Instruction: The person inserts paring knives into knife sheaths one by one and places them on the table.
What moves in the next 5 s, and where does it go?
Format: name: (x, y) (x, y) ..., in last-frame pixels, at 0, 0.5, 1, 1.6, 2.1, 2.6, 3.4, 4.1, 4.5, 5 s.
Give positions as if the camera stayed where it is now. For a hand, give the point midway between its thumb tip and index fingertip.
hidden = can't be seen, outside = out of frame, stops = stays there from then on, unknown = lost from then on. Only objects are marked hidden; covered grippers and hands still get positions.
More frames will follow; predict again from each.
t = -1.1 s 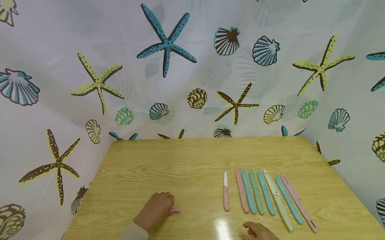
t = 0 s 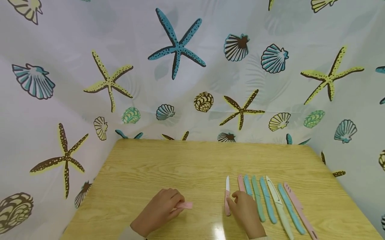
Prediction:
pink paring knife with white blade: (227, 195) (227, 195) (227, 194) (226, 194) (225, 193) (219, 213) (214, 222) (211, 221) (210, 220) (208, 219)
pink knife sheath: (182, 205) (181, 208) (181, 209) (181, 210) (181, 204) (183, 202) (183, 201) (185, 204) (187, 206) (190, 208)
left hand: (185, 202) (184, 204) (184, 205) (184, 206) (184, 202) (187, 199) (187, 200) (188, 201) (191, 203) (193, 204)
right hand: (229, 194) (226, 195) (227, 193) (228, 196) (226, 195) (222, 212) (217, 221) (215, 219) stops

